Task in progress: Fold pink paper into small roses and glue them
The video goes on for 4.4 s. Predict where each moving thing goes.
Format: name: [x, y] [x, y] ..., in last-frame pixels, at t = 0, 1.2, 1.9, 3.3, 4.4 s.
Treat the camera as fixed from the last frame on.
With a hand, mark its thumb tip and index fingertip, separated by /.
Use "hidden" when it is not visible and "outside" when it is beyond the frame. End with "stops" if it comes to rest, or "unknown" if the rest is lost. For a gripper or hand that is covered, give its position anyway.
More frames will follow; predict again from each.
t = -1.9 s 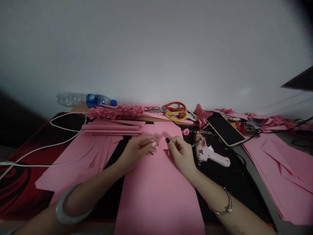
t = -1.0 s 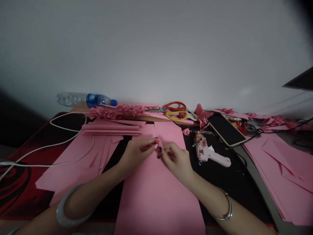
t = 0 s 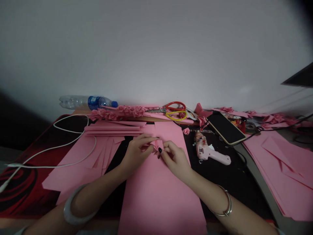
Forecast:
left hand: [151, 145]/[159, 139] [158, 144]/[154, 158] [159, 148]/[156, 159] [160, 150]/[159, 159] [160, 146]/[160, 150]
right hand: [162, 150]/[162, 153] [161, 147]/[162, 151] [161, 148]/[162, 151] [161, 148]/[162, 152] [163, 149]/[159, 143]

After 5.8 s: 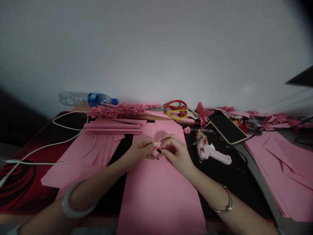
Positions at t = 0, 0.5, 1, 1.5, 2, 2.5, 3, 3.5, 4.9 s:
small folded pink paper piece: [157, 146] [159, 150] [159, 151] [159, 153] [159, 153] [159, 151] [158, 151] [160, 148] [159, 143]
left hand: [162, 144]/[162, 148] [161, 146]/[163, 151] [162, 148]/[164, 154] [162, 152]/[160, 158] [162, 152]/[162, 158] [162, 149]/[163, 152] [163, 150]/[164, 156] [161, 148]/[162, 153] [161, 145]/[160, 149]
right hand: [160, 148]/[162, 149] [163, 145]/[165, 150] [163, 144]/[167, 149] [163, 146]/[165, 150] [163, 146]/[165, 151] [166, 141]/[167, 146] [162, 146]/[165, 153] [165, 142]/[166, 149] [163, 148]/[165, 153]

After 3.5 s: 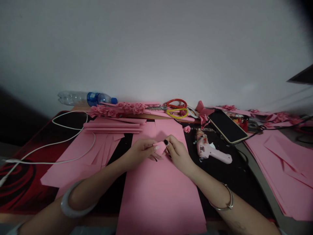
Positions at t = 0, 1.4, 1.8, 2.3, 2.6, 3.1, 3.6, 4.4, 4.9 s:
right hand: [165, 141]/[167, 148] [163, 147]/[165, 152] [162, 148]/[164, 152] [166, 142]/[168, 147] stops

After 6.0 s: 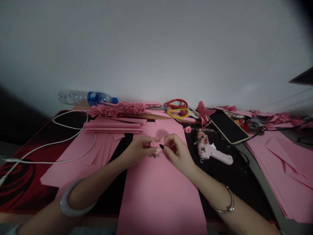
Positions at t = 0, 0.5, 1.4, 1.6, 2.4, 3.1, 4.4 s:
small folded pink paper piece: [157, 147] [157, 145] [160, 151] [160, 150] [160, 152] [161, 156] [159, 146]
left hand: [160, 150]/[160, 151] [158, 149]/[159, 152] [165, 154]/[166, 156] [163, 152]/[163, 156] [164, 155]/[163, 159] [163, 159]/[162, 165] [161, 145]/[157, 139]
right hand: [165, 146]/[164, 146] [163, 148]/[159, 144] [164, 147]/[163, 152] [165, 147]/[161, 151] [163, 146]/[164, 149] [161, 150]/[165, 159] [167, 149]/[158, 145]

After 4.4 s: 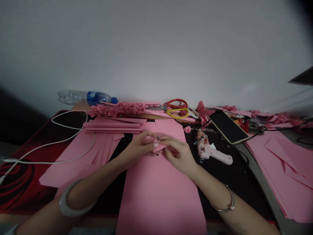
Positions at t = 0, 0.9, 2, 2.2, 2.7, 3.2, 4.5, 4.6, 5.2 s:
left hand: [160, 145]/[156, 139] [161, 145]/[159, 132] [162, 147]/[163, 142] [164, 151]/[162, 143] [163, 150]/[159, 145] [162, 148]/[158, 144] [161, 147]/[161, 139] [162, 148]/[162, 139] [160, 142]/[157, 142]
right hand: [167, 149]/[157, 145] [161, 147]/[163, 147] [166, 144]/[168, 147] [165, 144]/[168, 148] [163, 144]/[168, 149] [164, 140]/[168, 145] [168, 140]/[169, 147] [169, 139]/[170, 146] [164, 145]/[165, 148]

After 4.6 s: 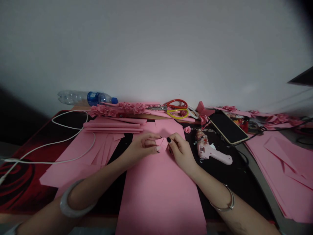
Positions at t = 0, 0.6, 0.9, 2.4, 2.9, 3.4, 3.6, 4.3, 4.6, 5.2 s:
left hand: [162, 148]/[162, 139] [160, 142]/[157, 142] [161, 144]/[156, 143] [162, 147]/[154, 142] [161, 146]/[156, 140] [162, 146]/[161, 136] [163, 149]/[161, 144] [162, 149]/[162, 152] stops
right hand: [169, 140]/[170, 146] [164, 145]/[165, 148] [164, 145]/[166, 149] [163, 145]/[170, 154] [164, 146]/[168, 154] [168, 141]/[169, 149] [164, 145]/[165, 152] [163, 147]/[165, 153] [166, 144]/[167, 149] [165, 146]/[163, 144]

